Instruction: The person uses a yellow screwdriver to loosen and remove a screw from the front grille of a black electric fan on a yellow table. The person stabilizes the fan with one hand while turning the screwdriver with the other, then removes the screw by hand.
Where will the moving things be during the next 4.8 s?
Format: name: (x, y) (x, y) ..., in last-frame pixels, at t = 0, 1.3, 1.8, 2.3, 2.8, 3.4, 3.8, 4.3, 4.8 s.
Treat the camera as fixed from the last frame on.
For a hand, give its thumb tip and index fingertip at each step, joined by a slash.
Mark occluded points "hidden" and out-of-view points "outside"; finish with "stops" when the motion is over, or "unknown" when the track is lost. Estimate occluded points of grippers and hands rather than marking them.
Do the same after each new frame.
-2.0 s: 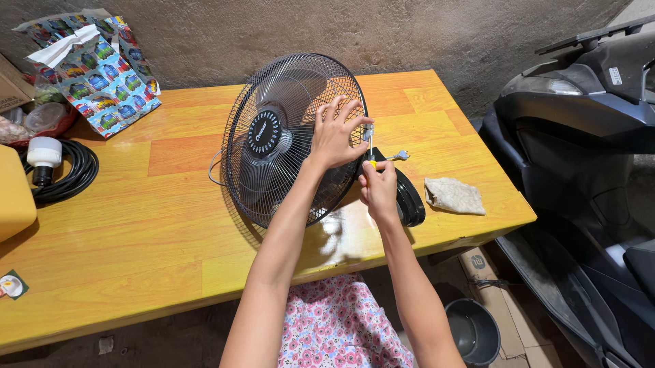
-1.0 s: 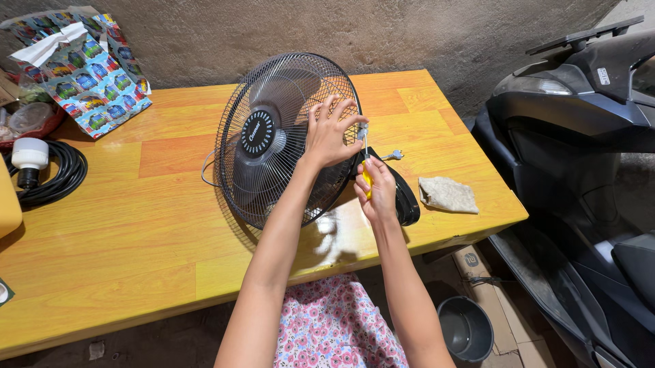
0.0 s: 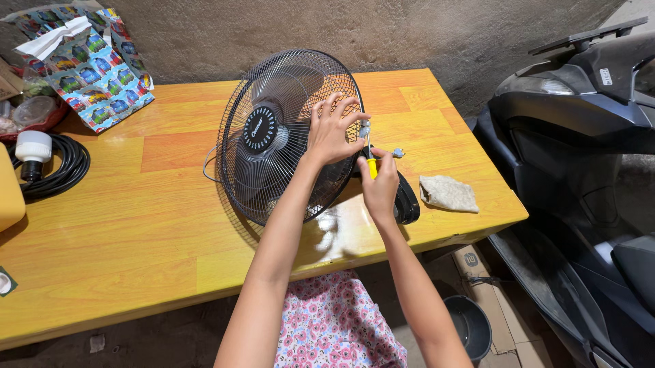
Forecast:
right hand: (364, 159)/(373, 152) (372, 160)/(382, 158) (378, 158)/(377, 155) (368, 156)/(377, 152) (362, 164)/(373, 157) (367, 167)/(364, 168) (366, 167)/(364, 169) (365, 164)/(361, 166) (373, 161)/(360, 161)

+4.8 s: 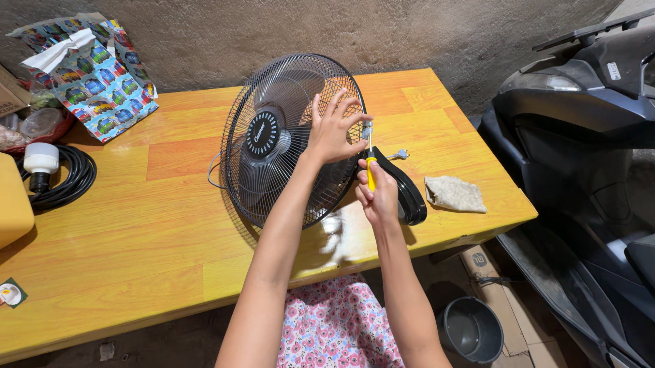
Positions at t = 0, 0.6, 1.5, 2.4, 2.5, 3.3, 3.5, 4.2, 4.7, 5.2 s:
yellow-handled screwdriver: (370, 166) (372, 156) (376, 165) (372, 170) (372, 169) (374, 167) (373, 170) (373, 151) (373, 171) (372, 159)
right hand: (373, 162)/(360, 162) (376, 165)/(383, 160) (372, 158)/(375, 156) (376, 160)/(369, 158) (373, 161)/(370, 160) (363, 166)/(374, 160) (384, 155)/(368, 158) (372, 160)/(377, 159) (379, 158)/(372, 155) (366, 156)/(374, 152)

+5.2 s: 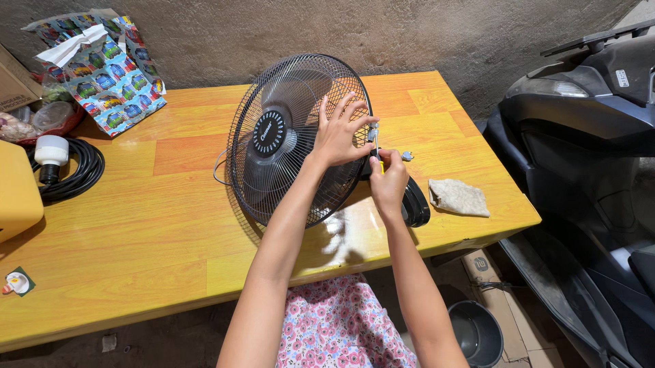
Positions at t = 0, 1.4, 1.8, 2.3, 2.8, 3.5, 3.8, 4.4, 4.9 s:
right hand: (373, 156)/(381, 152) (376, 156)/(385, 158) (383, 165)/(379, 155) (373, 162)/(377, 157) (377, 160)/(381, 152) (374, 156)/(384, 160) (376, 161)/(385, 159) (373, 159)/(364, 160) (379, 164)/(383, 162)

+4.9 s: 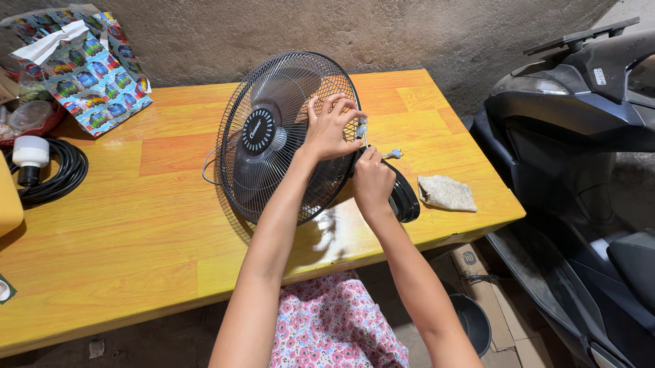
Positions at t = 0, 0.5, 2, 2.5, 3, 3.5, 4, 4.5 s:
yellow-handled screwdriver: (367, 149) (367, 163) (366, 152) (369, 161) (367, 159) (367, 159) (364, 164) (369, 146)
right hand: (368, 160)/(372, 158) (374, 151)/(359, 154) (363, 152)/(365, 153) (363, 157)/(370, 149) (361, 153)/(369, 145) (362, 153)/(368, 145) (370, 152)/(358, 155) (366, 155)/(373, 152)

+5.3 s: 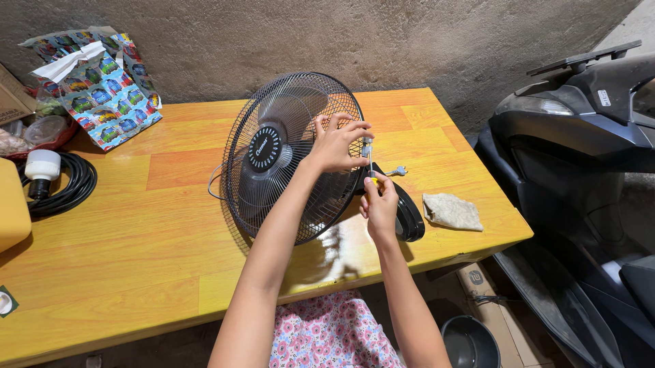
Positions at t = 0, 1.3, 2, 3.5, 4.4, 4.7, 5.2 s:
yellow-handled screwdriver: (372, 180) (372, 182) (374, 180) (375, 183) (377, 167) (371, 185) (370, 180)
right hand: (367, 179)/(368, 175) (374, 177)/(374, 172) (367, 177)/(376, 172) (383, 173)/(373, 174) (380, 177)/(383, 177) (370, 176)/(367, 169) (367, 176)/(370, 169)

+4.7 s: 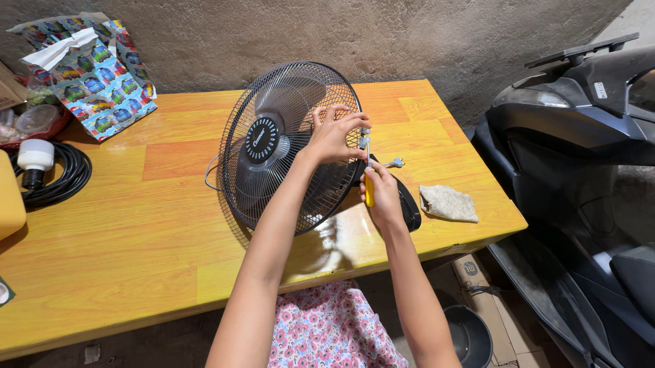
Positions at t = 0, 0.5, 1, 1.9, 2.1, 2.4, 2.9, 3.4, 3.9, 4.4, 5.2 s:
yellow-handled screwdriver: (368, 176) (368, 171) (375, 164) (365, 172) (368, 166) (369, 169) (368, 175) (372, 159) (370, 174) (367, 163) (368, 174)
right hand: (368, 167)/(365, 159) (365, 167)/(368, 160) (366, 167)/(372, 155) (360, 161)/(357, 171) (365, 167)/(371, 171) (361, 166)/(373, 170) (372, 160)/(362, 167) (371, 165)/(378, 168) (371, 168)/(372, 160) (370, 159)/(374, 158) (377, 164)/(367, 166)

